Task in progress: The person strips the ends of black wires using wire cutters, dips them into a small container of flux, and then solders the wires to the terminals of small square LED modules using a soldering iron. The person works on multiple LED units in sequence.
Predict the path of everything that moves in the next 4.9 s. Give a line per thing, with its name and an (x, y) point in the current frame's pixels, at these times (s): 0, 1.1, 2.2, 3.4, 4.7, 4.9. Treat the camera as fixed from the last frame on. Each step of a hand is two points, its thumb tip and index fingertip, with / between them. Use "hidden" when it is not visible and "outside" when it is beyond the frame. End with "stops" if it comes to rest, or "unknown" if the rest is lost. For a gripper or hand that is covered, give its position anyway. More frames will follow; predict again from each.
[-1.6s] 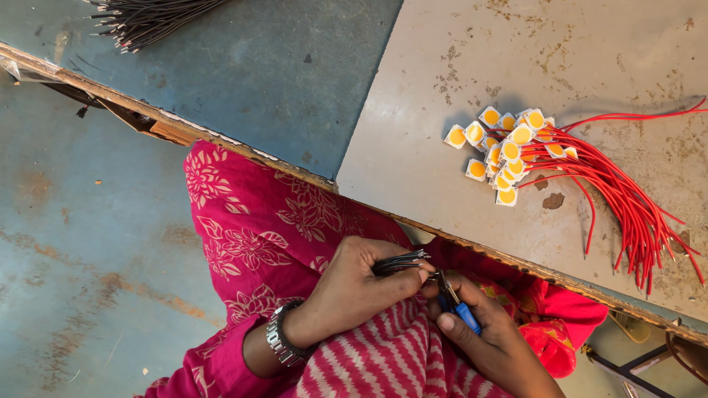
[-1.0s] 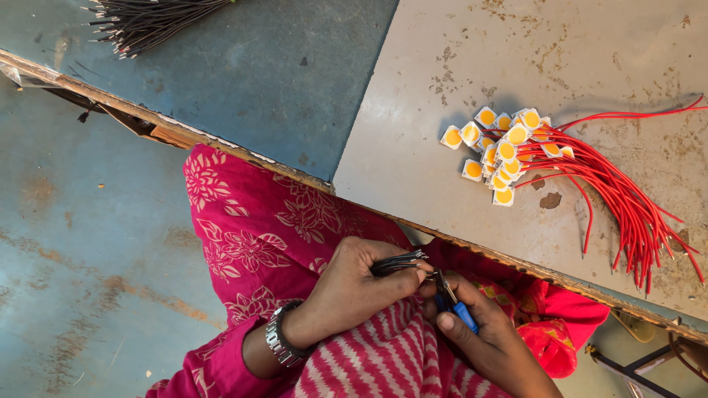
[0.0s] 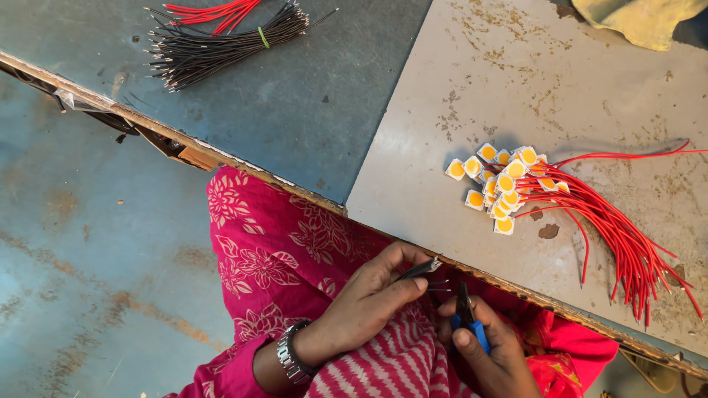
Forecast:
small bunch of black wires: (412, 272) (399, 275) (409, 278) (406, 276) (412, 258) (416, 258)
blue-handled wire cutters: (468, 321) (453, 319) (466, 320) (461, 316) (470, 309) (475, 309)
left hand: (421, 282)/(430, 269) (416, 281)/(418, 276) (423, 283)/(427, 279) (419, 284)/(423, 277) (424, 265)/(425, 252) (426, 263)/(424, 252)
right hand: (457, 332)/(446, 315) (442, 331)/(431, 306) (444, 333)/(441, 300) (432, 325)/(438, 303) (460, 329)/(449, 294) (461, 328)/(453, 293)

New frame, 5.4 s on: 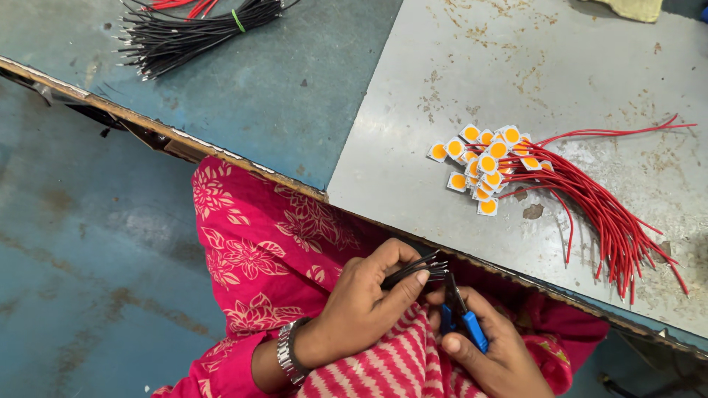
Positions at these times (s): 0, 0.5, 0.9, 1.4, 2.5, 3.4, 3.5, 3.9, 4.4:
small bunch of black wires: (406, 272) (410, 283) (408, 283) (407, 281) (407, 278) (412, 263) (415, 263) (418, 265) (428, 279)
blue-handled wire cutters: (460, 315) (472, 323) (473, 326) (470, 325) (467, 321) (478, 312) (477, 312) (478, 313) (464, 322)
left hand: (423, 274)/(420, 271) (430, 290)/(426, 282) (431, 289)/(425, 287) (429, 288)/(423, 286) (427, 288)/(420, 288) (420, 269)/(421, 266) (419, 269)/(415, 262) (420, 268)/(411, 263) (429, 288)/(420, 287)
right hand: (443, 337)/(435, 304) (451, 344)/(446, 309) (450, 351)/(445, 316) (447, 355)/(442, 313) (441, 342)/(442, 319) (464, 336)/(455, 302) (463, 335)/(455, 303) (462, 335)/(455, 305) (443, 348)/(438, 311)

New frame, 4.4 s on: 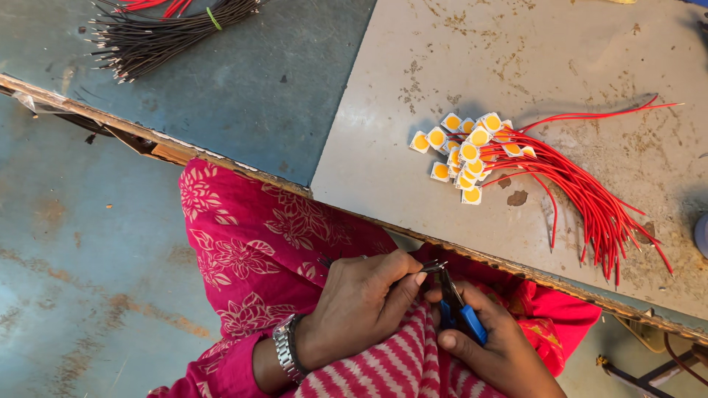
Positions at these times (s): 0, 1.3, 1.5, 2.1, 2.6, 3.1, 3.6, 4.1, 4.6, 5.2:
small bunch of black wires: (418, 269) (402, 280) (402, 281) (396, 281) (392, 280) (393, 277) (366, 264) (363, 263) stops
left hand: (419, 277)/(411, 276) (419, 283)/(411, 283) (417, 281)/(409, 282) (411, 283)/(401, 282) (411, 282)/(405, 282) (413, 280)/(406, 278) (408, 290)/(408, 276) (403, 290)/(406, 277) stops
right hand: (438, 336)/(433, 300) (434, 345)/(430, 302) (433, 346)/(429, 301) (421, 339)/(426, 305) (435, 353)/(433, 302) stops

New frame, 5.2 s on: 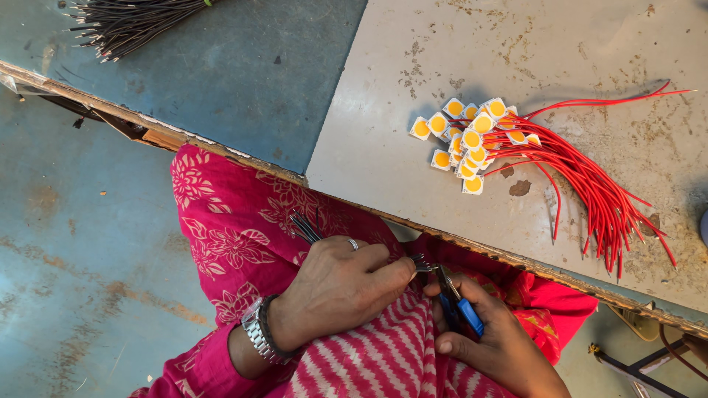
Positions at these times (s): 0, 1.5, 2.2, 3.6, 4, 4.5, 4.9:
small bunch of black wires: (361, 256) (360, 256) (358, 255) (401, 279) (353, 255) (376, 243) (355, 251)
blue-handled wire cutters: (458, 305) (456, 305) (455, 305) (461, 316) (465, 316) (474, 318) (475, 298)
left hand: (401, 282)/(406, 269) (399, 283)/(405, 268) (393, 283)/(406, 266) (398, 290)/(393, 279) (359, 259)/(359, 258) (369, 246)/(377, 242) (344, 252)/(362, 253)
right hand: (433, 346)/(429, 293) (434, 348)/(428, 293) (433, 345)/(428, 294) (438, 351)/(438, 308) (450, 350)/(442, 303) (465, 353)/(450, 298) (458, 332)/(452, 278)

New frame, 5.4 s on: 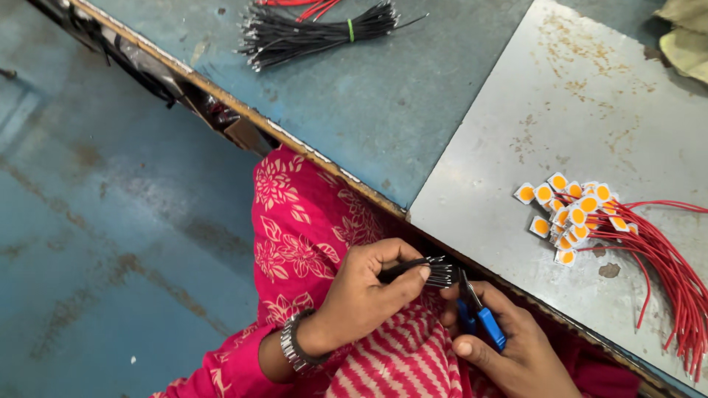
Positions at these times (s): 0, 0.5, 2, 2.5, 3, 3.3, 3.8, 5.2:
small bunch of black wires: (409, 270) (413, 282) (423, 282) (425, 280) (424, 281) (424, 281) (424, 280) (408, 257)
blue-handled wire cutters: (477, 314) (472, 324) (478, 326) (478, 325) (476, 325) (476, 325) (476, 325) (446, 149)
left hand: (423, 272)/(426, 275) (432, 285)/(426, 287) (442, 285)/(439, 292) (444, 283)/(438, 289) (443, 284)/(438, 290) (441, 283)/(437, 290) (443, 282)/(437, 291) (387, 254)/(412, 265)
right hand: (451, 343)/(451, 297) (445, 351)/(442, 307) (451, 358)/(452, 309) (450, 358)/(452, 306) (447, 359)/(451, 306) (448, 358)/(450, 305) (445, 355)/(450, 307) (479, 257)/(473, 242)

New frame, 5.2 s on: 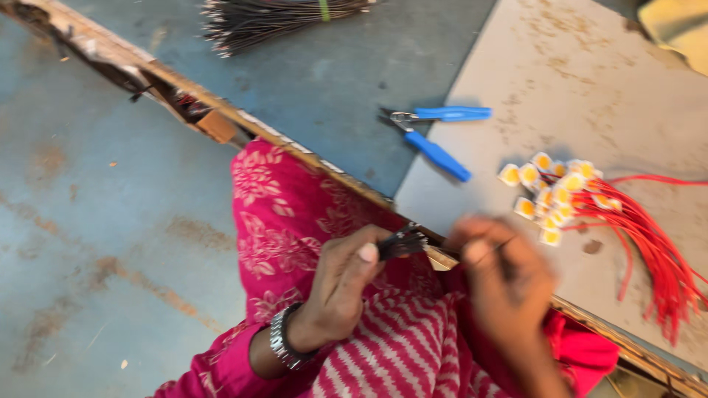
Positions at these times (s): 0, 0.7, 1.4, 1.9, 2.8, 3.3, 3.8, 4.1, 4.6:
small bunch of black wires: (394, 244) (593, 374) outside outside (518, 302) (588, 387) (511, 320) (457, 291) (490, 263)
left hand: (373, 244)/(399, 252) (597, 379)/(603, 367) outside outside (503, 344)/(497, 322) outside/(577, 355) (522, 327)/(507, 312) (463, 297)/(453, 290) (486, 268)/(491, 277)
right hand: (465, 240)/(459, 226) (584, 379)/(566, 350) outside outside (534, 238)/(604, 215) (552, 251)/(608, 229) (622, 270)/(648, 256) (632, 277)/(655, 265) (645, 301)/(693, 292)

